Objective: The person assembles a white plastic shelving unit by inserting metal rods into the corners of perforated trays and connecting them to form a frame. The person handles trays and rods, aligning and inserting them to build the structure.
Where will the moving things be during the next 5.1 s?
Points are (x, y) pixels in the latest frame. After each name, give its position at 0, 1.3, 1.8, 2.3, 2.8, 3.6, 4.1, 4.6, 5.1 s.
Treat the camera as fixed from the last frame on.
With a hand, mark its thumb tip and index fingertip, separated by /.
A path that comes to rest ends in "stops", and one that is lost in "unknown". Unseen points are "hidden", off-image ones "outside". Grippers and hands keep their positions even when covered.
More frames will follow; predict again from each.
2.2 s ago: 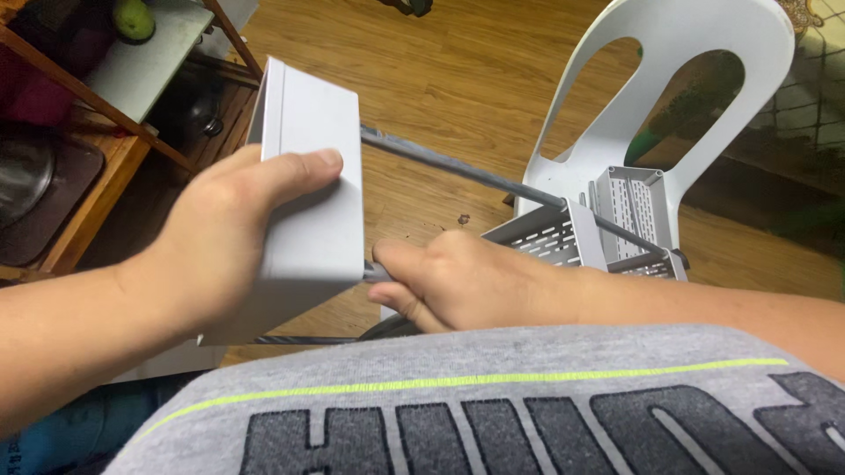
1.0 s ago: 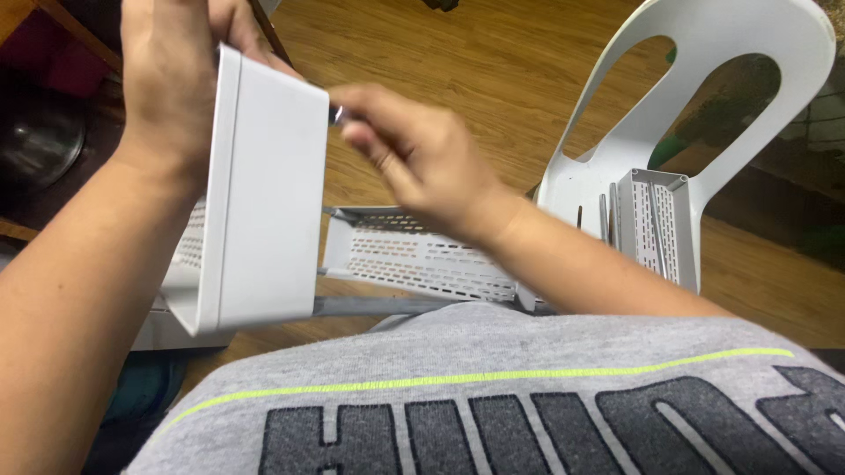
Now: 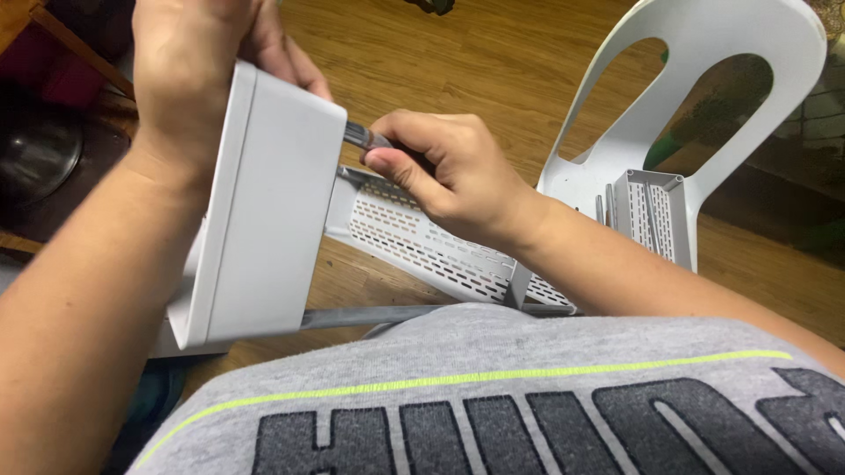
white plastic shelving unit with perforated trays: (268, 211) (247, 232) (252, 248) (237, 213) (224, 214) (240, 224) (256, 239) (217, 265) (241, 284)
left hand: (292, 13)/(280, 64) (180, 29)/(202, 135) (254, 34)/(245, 133) (216, 84)/(241, 135) (176, 125)/(220, 167) (214, 128)/(265, 201) (185, 119)/(260, 181) (167, 182)/(177, 51) (229, 203)/(257, 28)
right hand: (371, 158)/(370, 155) (341, 188)/(353, 175) (343, 199)/(351, 188) (335, 175)/(346, 165) (304, 199)/(322, 175) (310, 205)/(322, 180) (374, 214)/(404, 209) (342, 231)/(385, 218) (354, 240)/(388, 227)

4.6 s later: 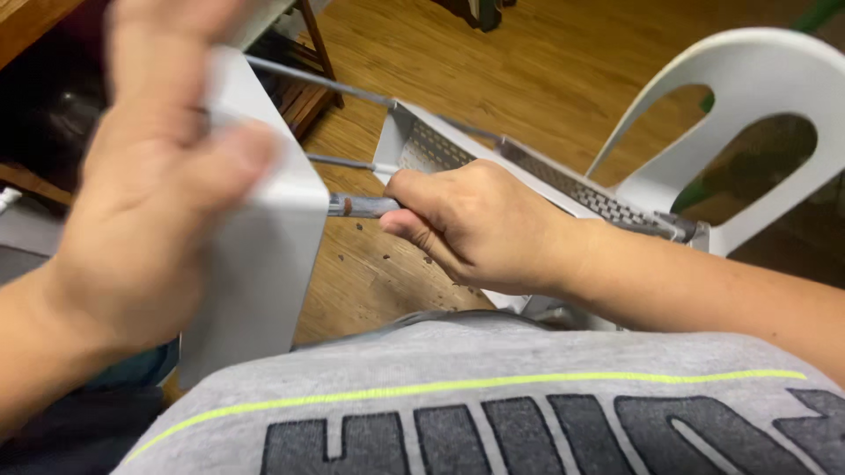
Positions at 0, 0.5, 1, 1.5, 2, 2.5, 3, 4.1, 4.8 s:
white plastic shelving unit with perforated trays: (264, 244) (287, 266) (273, 298) (324, 151) (313, 218) (410, 205) (429, 211) (462, 269) (475, 252)
left hand: (239, 156)/(267, 29) (310, 185)/(359, 16) (368, 198)/(444, 83) (258, 15)/outside (116, 73)/(156, 94) (177, 158)/(226, 147) (265, 172)/(288, 142) (313, 221)/(335, 243) (302, 207)/(332, 217)
right hand: (382, 227)/(424, 220) (392, 237)/(425, 229) (392, 248)/(419, 239) (508, 54)/(495, 142) (553, 141)/(517, 164) (685, 115)/(620, 119) (655, 166)/(590, 187) (664, 240)/(611, 250) (709, 299)/(714, 295)

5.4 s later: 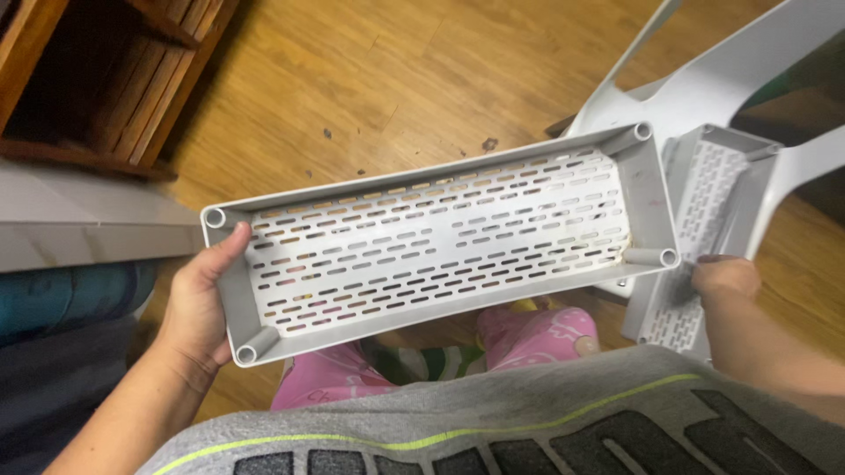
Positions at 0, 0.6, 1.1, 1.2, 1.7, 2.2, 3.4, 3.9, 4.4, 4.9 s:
white plastic shelving unit with perforated trays: (442, 241) (429, 239) (438, 210) (451, 194) (450, 189) (464, 215) (481, 233) (485, 223) (465, 217) (470, 207)
gray metal rod: (706, 260) (681, 130) (691, 114) (701, 124) (701, 98) (648, 98) (596, 171) (552, 135) (484, 131) (499, 126)
left hand: (242, 227)/(282, 234) (265, 222)/(306, 227) (219, 172)/(290, 181) (203, 160)/(294, 172) (289, 171)/(320, 174) (367, 198)/(389, 203) (379, 175)/(403, 194) (383, 172)/(386, 214) (381, 181)/(399, 202) (386, 203)/(404, 203)
right hand: (698, 269)/(699, 266) (651, 189)/(618, 203) (614, 186)/(607, 182) (626, 186)/(617, 184) (652, 159)/(648, 183) (534, 110)/(521, 142) (398, 193)/(437, 224) (387, 184)/(427, 213) (388, 142)/(406, 144) (469, 113)/(454, 193)

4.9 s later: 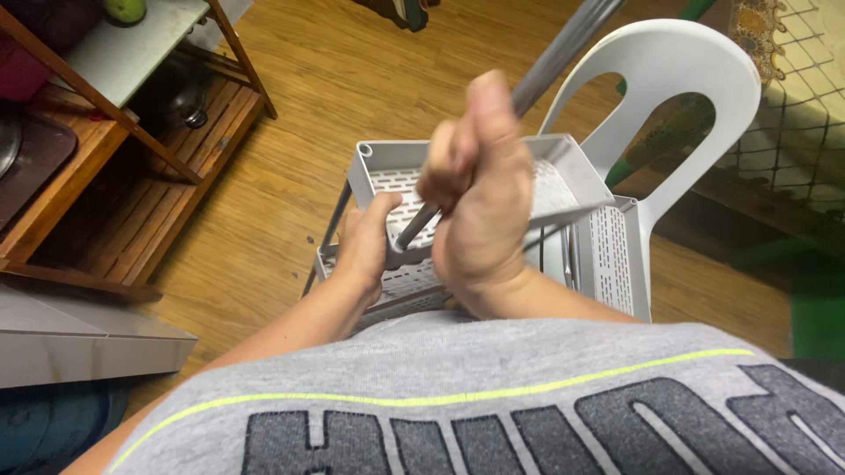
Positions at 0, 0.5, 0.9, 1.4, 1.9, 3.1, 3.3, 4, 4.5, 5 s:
white plastic shelving unit with perforated trays: (475, 198) (502, 226) (483, 209) (404, 183) (474, 200) (410, 211) (405, 217) (400, 241) (425, 272) (456, 286)
gray metal rod: (508, 112) (437, 176) (434, 162) (496, 119) (435, 200) (152, 138) (145, 134) (106, 294) (139, 382) (142, 402)
left hand: (395, 194)/(411, 195) (372, 199)/(394, 215) (379, 225)/(389, 221) (372, 193)/(372, 190) (357, 195)/(370, 203) (269, 193)/(284, 198) (255, 183)/(293, 194) (241, 165)/(277, 202) (295, 226)/(303, 233) (306, 235)/(326, 243)
right hand: (485, 93)/(467, 173) (361, 194)/(397, 242) (398, 160)/(397, 195) (499, 111)/(458, 138) (356, 226)/(407, 248) (539, 133)/(547, 111) (575, 157)/(563, 170) (557, 198)/(544, 213) (592, 218)/(558, 232) (609, 274)/(600, 287)

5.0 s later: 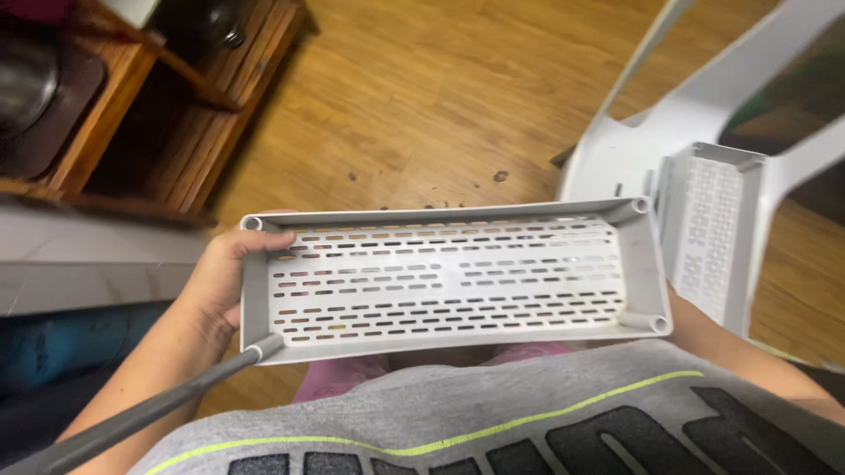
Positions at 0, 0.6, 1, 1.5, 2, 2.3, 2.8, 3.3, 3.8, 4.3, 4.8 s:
white plastic shelving unit with perforated trays: (449, 277) (436, 250) (416, 264) (396, 246) (388, 253) (386, 252) (381, 258) (381, 279) (373, 285) stops
gray metal rod: (139, 416) (140, 410) (147, 388) (132, 303) (220, 251) (219, 251) (212, 276) (201, 321) (186, 336) stops
slightly bent gray metal rod: hidden (642, 275) (719, 98) (564, 121) (522, 190) (507, 182) (490, 201) (480, 223) (500, 140) (353, 88) (307, 82)
left hand: (287, 238)/(310, 244) (271, 248)/(295, 245) (276, 258)/(301, 255) (261, 239)/(290, 236) (182, 213)/(250, 227) (159, 209)/(211, 248) (187, 233)/(220, 262) (152, 262)/(203, 276) (82, 196)/(136, 207) outside (213, 14)/(301, 69)
right hand: (606, 253)/(598, 267) (650, 265)/(659, 267) (675, 184)/(673, 170) (542, 216)/(559, 204) (498, 262)/(506, 256) (499, 258)/(506, 251) (493, 273)/(509, 270) (493, 284)/(511, 282) (519, 190)/(519, 227) (385, 114)/(365, 155) (368, 153)/(377, 168)

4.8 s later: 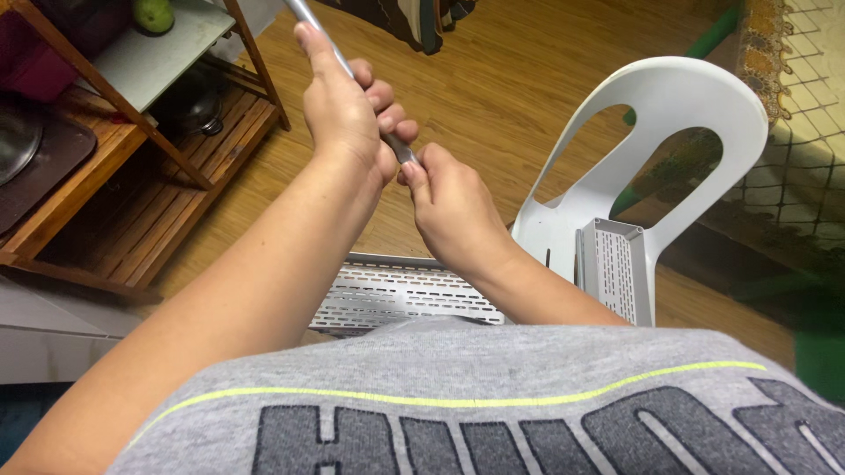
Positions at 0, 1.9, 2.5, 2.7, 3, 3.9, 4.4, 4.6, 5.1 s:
slightly bent gray metal rod: (363, 95) (387, 102) (420, 122) (497, 167) (552, 239) (549, 247) (531, 241) (525, 241) (523, 247)
left hand: (290, 29)/(358, 84) outside/(287, 21) outside/(379, 51) (416, 183)/(407, 185) (369, 337)/(372, 297) (343, 336)/(366, 314) (347, 339)/(369, 319) (348, 337)/(370, 319) (353, 334)/(372, 319)
right hand: (409, 163)/(414, 178) (423, 138)/(426, 193) (451, 172)/(452, 196) (535, 224)/(530, 195) (583, 257)/(574, 240) (588, 252)/(584, 245) (566, 225)/(568, 231) (555, 219)/(556, 224) (553, 223)/(551, 220)

